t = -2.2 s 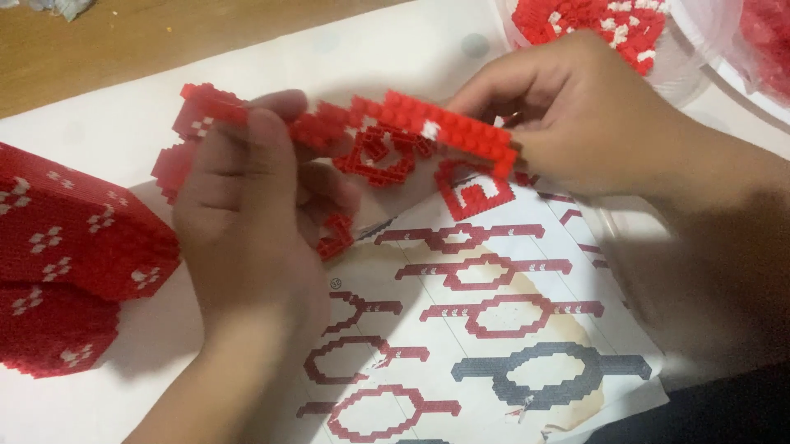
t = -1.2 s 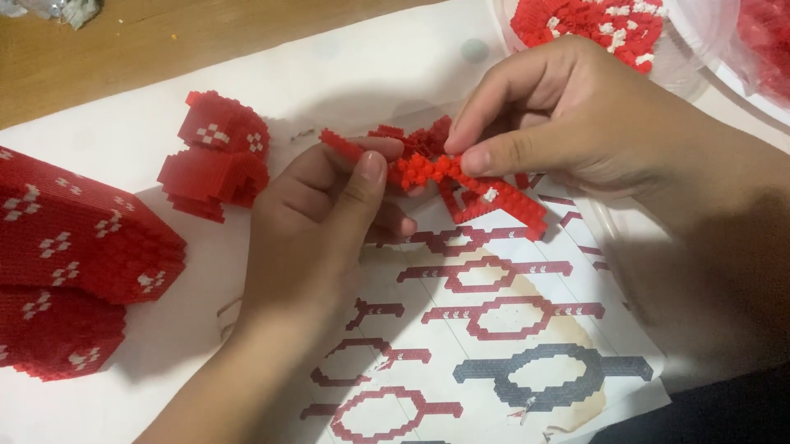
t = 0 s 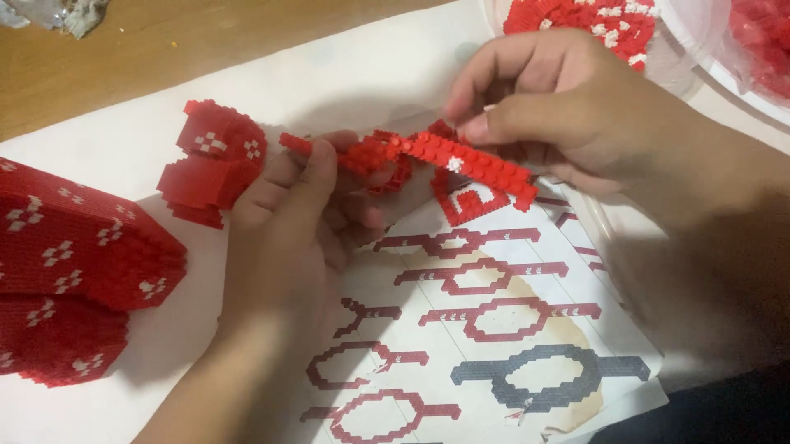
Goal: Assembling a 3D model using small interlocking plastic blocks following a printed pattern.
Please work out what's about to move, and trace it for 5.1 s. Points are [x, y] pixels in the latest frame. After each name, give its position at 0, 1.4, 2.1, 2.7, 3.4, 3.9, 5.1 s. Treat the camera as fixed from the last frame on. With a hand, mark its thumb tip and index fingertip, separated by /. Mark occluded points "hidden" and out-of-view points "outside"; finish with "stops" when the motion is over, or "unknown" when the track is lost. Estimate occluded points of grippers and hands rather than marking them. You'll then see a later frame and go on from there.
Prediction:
long stepped red block assembly: [401, 147] [422, 141] [401, 124] [404, 123] [422, 117] [414, 113] [413, 132]
left hand: [324, 148]/[355, 144] [348, 156]/[368, 137] [295, 142]/[349, 129] [263, 144]/[357, 135] [302, 154]/[382, 163] [292, 138]/[379, 163] [368, 168]/[386, 173]
right hand: [464, 134]/[454, 111] [484, 128]/[475, 158] [477, 110]/[475, 131] [479, 102]/[474, 115] [503, 71]/[495, 102] [499, 74]/[489, 84] [481, 99]/[483, 122]

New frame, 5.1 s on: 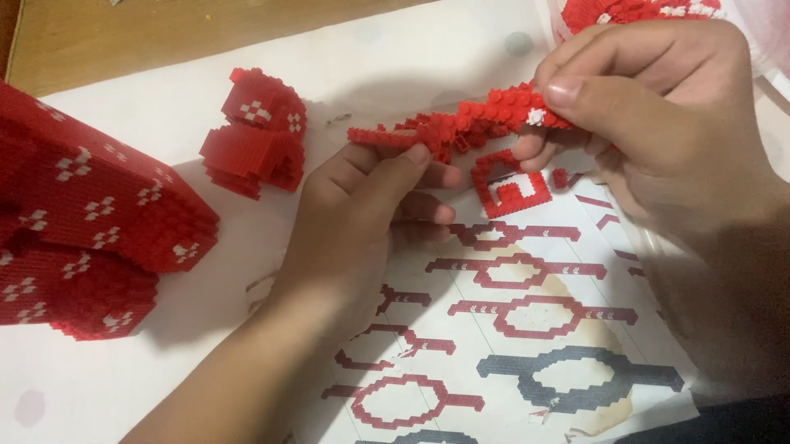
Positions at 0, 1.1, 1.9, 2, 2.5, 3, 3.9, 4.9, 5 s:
long stepped red block assembly: [469, 116] [469, 115] [464, 124] [466, 124] [464, 124] [463, 123] [459, 129] [465, 131] [465, 132]
right hand: [545, 86]/[544, 111] [541, 77]/[551, 101] [539, 91]/[558, 129] [539, 89]/[558, 127] [547, 87]/[560, 121] [547, 89]/[559, 118] [543, 93]/[546, 132] stops

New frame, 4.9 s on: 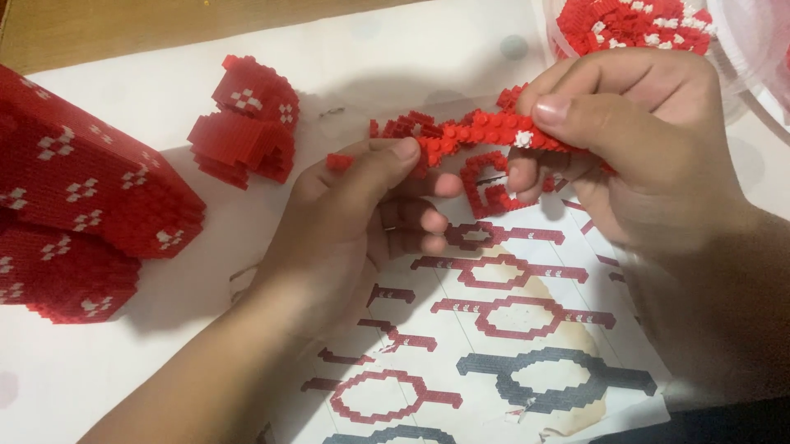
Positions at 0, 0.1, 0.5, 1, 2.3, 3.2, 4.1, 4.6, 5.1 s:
long stepped red block assembly: [457, 134] [457, 135] [457, 136] [442, 147] [434, 150] [435, 149] [430, 143] [444, 153] [445, 154]
tiny red brick: hidden hidden hidden hidden hidden hidden [473, 152] [469, 167] [470, 168]
left hand: [412, 143]/[429, 166] [416, 143]/[429, 166] [424, 148]/[436, 161] [449, 169]/[426, 171] [439, 161]/[434, 169] [433, 160]/[434, 170] [425, 149]/[438, 161] [442, 178]/[440, 148] [444, 183]/[439, 141]
right hand: [534, 105]/[542, 141] [535, 107]/[542, 141] [534, 110]/[540, 143] [518, 131]/[532, 153] [491, 160]/[519, 174] [503, 157]/[527, 174] [471, 162]/[491, 132] [468, 187]/[482, 151] [474, 173]/[492, 142]

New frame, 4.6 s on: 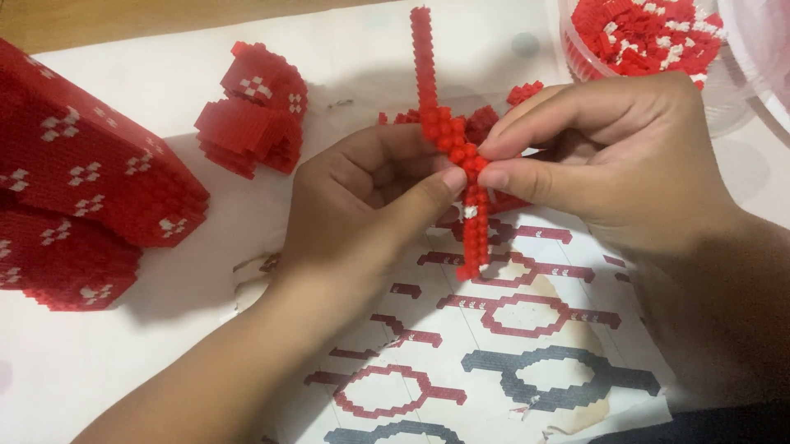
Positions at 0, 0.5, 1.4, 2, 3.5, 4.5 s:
right hand: [481, 183]/[497, 147] [488, 170]/[507, 138] [482, 181]/[484, 162] [487, 167]/[488, 157] [489, 173]/[497, 155] [492, 170]/[494, 144]

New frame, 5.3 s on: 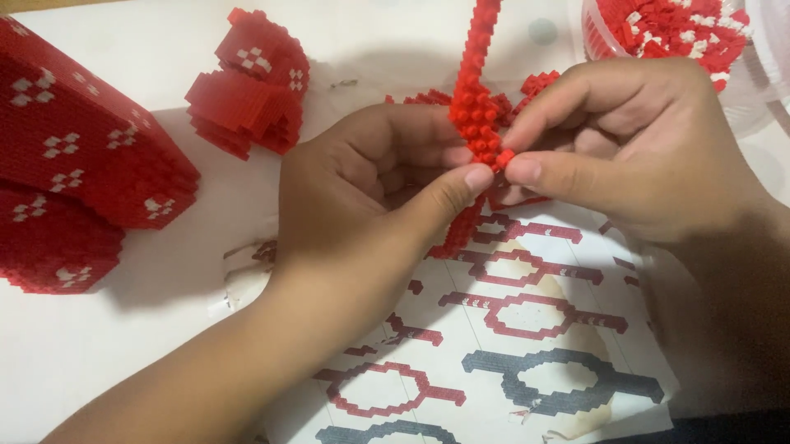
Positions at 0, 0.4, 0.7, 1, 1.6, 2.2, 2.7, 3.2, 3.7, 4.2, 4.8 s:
tiny red brick: [505, 158] [504, 152] [499, 145] [496, 146] [498, 147] [497, 146] [496, 147] [494, 147] [492, 148] hidden hidden
right hand: [507, 171]/[512, 148] [509, 160]/[511, 139] [511, 149]/[508, 133] [509, 151]/[508, 140] [509, 155]/[512, 144] [509, 155]/[515, 145] [507, 154]/[515, 150] [503, 152]/[512, 146] [495, 155]/[503, 148] [504, 164]/[507, 142] [524, 154]/[507, 133]

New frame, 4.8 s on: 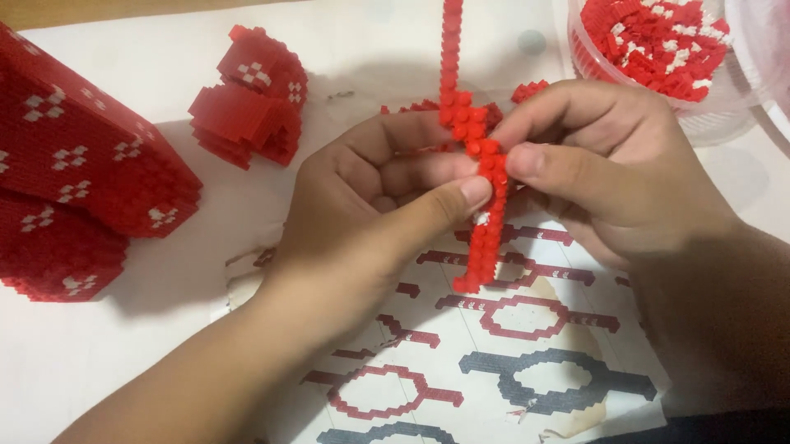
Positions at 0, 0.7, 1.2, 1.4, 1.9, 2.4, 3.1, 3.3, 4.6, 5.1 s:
long stepped red block assembly: [481, 144] [477, 168] [458, 140] [438, 129] [410, 111] [387, 104] [344, 117] [349, 135] [385, 169] [393, 171]
small flat red brick: hidden hidden hidden hidden hidden hidden hidden hidden [484, 135] [484, 153]
left hand: [477, 187]/[455, 138] [483, 199]/[464, 142] [458, 150]/[446, 131] [419, 120]/[432, 126] [354, 88]/[374, 73] [326, 71]/[354, 71] [306, 67]/[338, 67] [336, 90]/[361, 107] [459, 145]/[450, 143] [464, 150]/[451, 156]
right hand: [515, 161]/[499, 141] [500, 154]/[491, 159] [475, 189]/[484, 152] [496, 163]/[488, 154] [542, 114]/[537, 108] [568, 122]/[545, 115] [464, 133]/[462, 102] [463, 132]/[463, 128] [490, 149]/[488, 133] [480, 169]/[469, 160]

